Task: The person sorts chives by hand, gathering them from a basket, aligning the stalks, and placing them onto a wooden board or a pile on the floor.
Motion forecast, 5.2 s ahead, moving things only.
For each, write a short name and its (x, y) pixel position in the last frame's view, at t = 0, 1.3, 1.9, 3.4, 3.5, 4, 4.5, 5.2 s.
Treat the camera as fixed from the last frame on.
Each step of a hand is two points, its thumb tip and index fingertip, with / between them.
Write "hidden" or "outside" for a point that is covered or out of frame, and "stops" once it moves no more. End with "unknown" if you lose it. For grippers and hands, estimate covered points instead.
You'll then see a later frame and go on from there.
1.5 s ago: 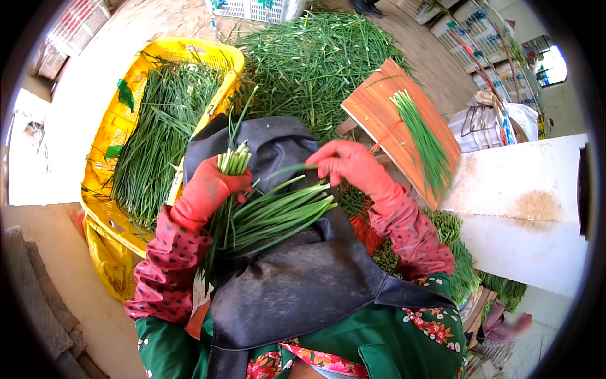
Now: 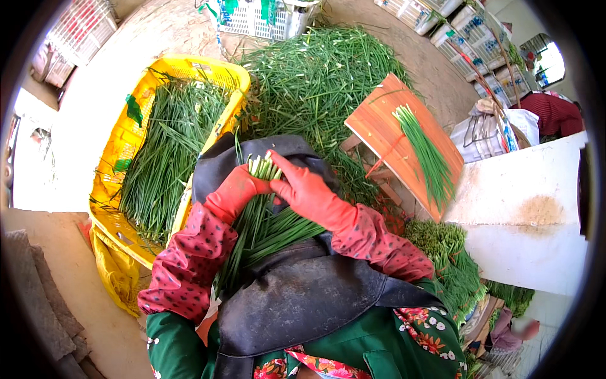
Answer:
thick bunch of trimmed chives: (254, 208) (253, 207) (145, 20) (323, 178) (327, 177) (322, 175) (319, 176) (324, 176)
left hand: (277, 187)/(280, 176) (273, 194)/(280, 184) outside (331, 158)/(335, 145) (334, 161)/(336, 147) (327, 163)/(335, 152) (320, 163)/(333, 153) (317, 157)/(336, 146)
right hand: (279, 177)/(275, 159) (247, 152)/(240, 134) (281, 119)/(292, 89) (340, 135)/(340, 106) (326, 130)/(324, 115) (339, 139)/(333, 117) (331, 140)/(330, 132) (353, 149)/(354, 133)

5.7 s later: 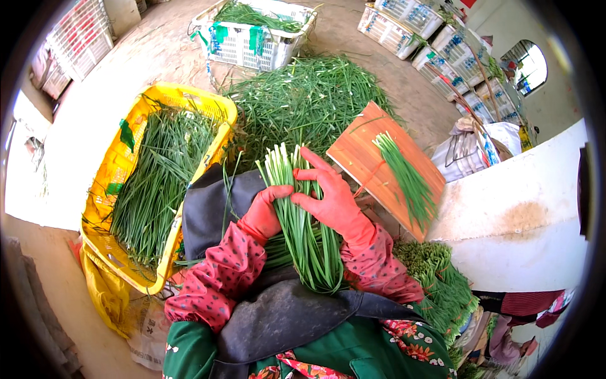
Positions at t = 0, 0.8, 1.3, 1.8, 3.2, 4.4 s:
thick bunch of trimmed chives: (299, 210) (291, 215) (299, 212) (298, 217) (296, 214) (388, 166)
left hand: (285, 190)/(303, 177) (292, 194)/(302, 181) (305, 192)/(311, 190) (298, 195)/(309, 192) (280, 181)/(290, 172) (250, 230)/(247, 206)
right hand: (297, 195)/(299, 178) (293, 214)/(297, 215) (298, 154)/(299, 139) (360, 45)/(356, 40) (289, 184)/(306, 148) (376, 181)/(379, 166)

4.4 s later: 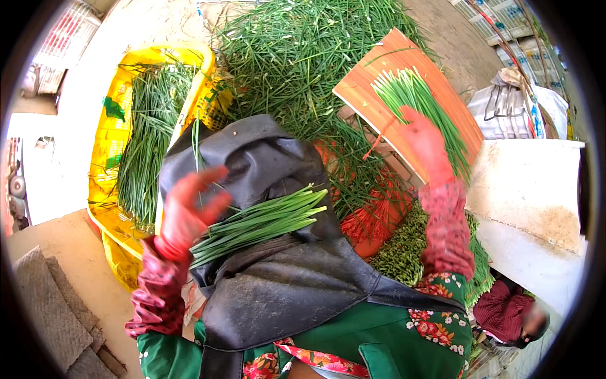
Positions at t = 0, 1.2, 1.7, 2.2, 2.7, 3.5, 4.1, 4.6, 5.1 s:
small bunch of chives: (260, 223) (222, 214) (233, 214) (235, 209) (232, 217) (221, 189) (212, 207) (236, 207) (228, 213)
left hand: (226, 201)/(222, 172) (219, 165)/(232, 154) (254, 184)/(252, 180) (257, 181)/(246, 178) (257, 182)/(251, 184) (249, 153)/(245, 133) (240, 178)/(241, 169) (267, 182)/(266, 178) (260, 190)/(264, 195)
right hand: (401, 129)/(405, 109) (310, 185)/(309, 188) (283, 114)/(275, 127) (259, 158)/(261, 160) (265, 166)/(265, 172) (262, 130)/(258, 128) (292, 105)/(291, 93) (281, 165)/(284, 165) (271, 183)/(262, 175)

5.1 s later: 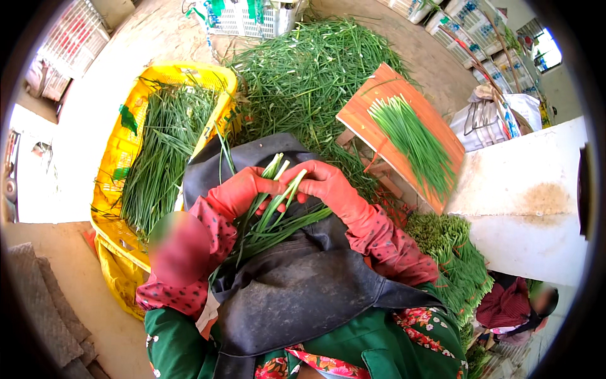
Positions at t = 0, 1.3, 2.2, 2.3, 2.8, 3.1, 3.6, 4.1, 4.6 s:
small bunch of chives: (260, 207) (271, 208) (281, 191) (283, 194) (276, 114) (286, 128) (398, 138) (388, 137) (391, 136)
left hand: (287, 188)/(288, 195) (299, 183)/(297, 173) (317, 168)/(320, 163) (315, 166)/(319, 164) (311, 48)/(316, 50) (275, 76)/(282, 72) (214, 111)/(228, 107) (229, 156)/(233, 155) (372, 132)/(364, 128)
right hand: (297, 183)/(288, 177) (309, 157)/(303, 160) (317, 139)/(312, 128) (315, 129)/(309, 106) (304, 172)/(300, 155) (333, 142)/(344, 101) (389, 150)/(396, 146) (395, 133)/(403, 132) (407, 142)/(422, 127)

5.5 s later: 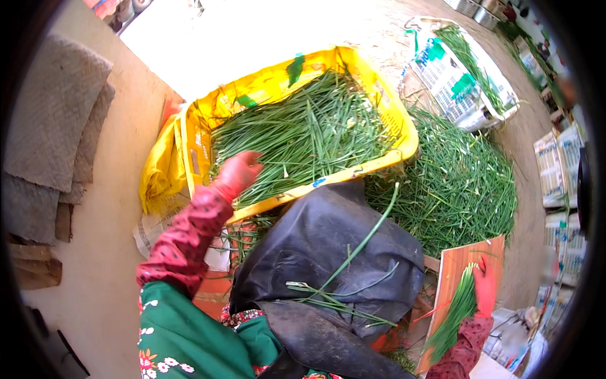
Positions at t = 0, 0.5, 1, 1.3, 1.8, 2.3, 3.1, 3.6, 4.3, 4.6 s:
bunch of untrimmed long chives: hidden (242, 133) (241, 134) (233, 132) (250, 136) (357, 126) (404, 215) (434, 209) (506, 156) (495, 140)
clump of chive scraps: hidden hidden hidden hidden hidden hidden hidden (428, 227) (398, 207) (436, 169)
left hand: (267, 166)/(264, 155) (233, 173)/(226, 154) (237, 167)/(234, 168) (249, 172)/(244, 168) (255, 176)/(250, 180) (346, 154)/(362, 155) (390, 229)/(391, 224) (411, 194)/(416, 206) (411, 183)/(406, 181) (412, 194)/(405, 193)
right hand: (477, 271)/(486, 259) (262, 171)/(262, 162) (263, 170)/(268, 173) (256, 155)/(259, 170) (278, 147)/(272, 153) (361, 177)/(359, 170) (383, 222)/(390, 215) (396, 218)/(413, 207) (402, 210)/(388, 201) (459, 182)/(451, 171)

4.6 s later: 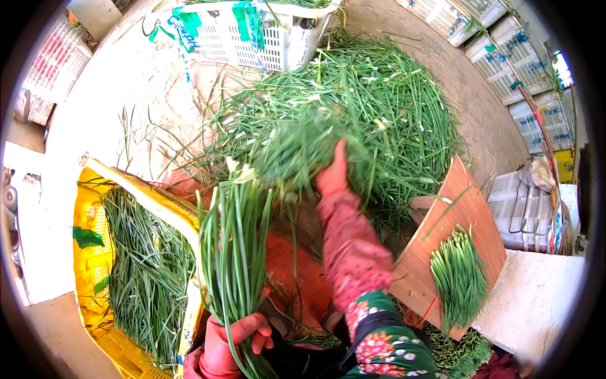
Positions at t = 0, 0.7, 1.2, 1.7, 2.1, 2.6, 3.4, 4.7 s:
bunch of untrimmed long chives: (235, 256) (280, 311) outside outside outside outside outside outside
left hand: (255, 320)/(258, 298) (275, 364)/(282, 345) outside outside outside outside outside outside
right hand: (342, 141)/(323, 134) (327, 232)/(316, 218) (336, 301)/(327, 301) (330, 302)/(328, 292) (270, 349)/(269, 345) (252, 351)/(252, 346) (214, 354)/(219, 347) (295, 344)/(298, 337)

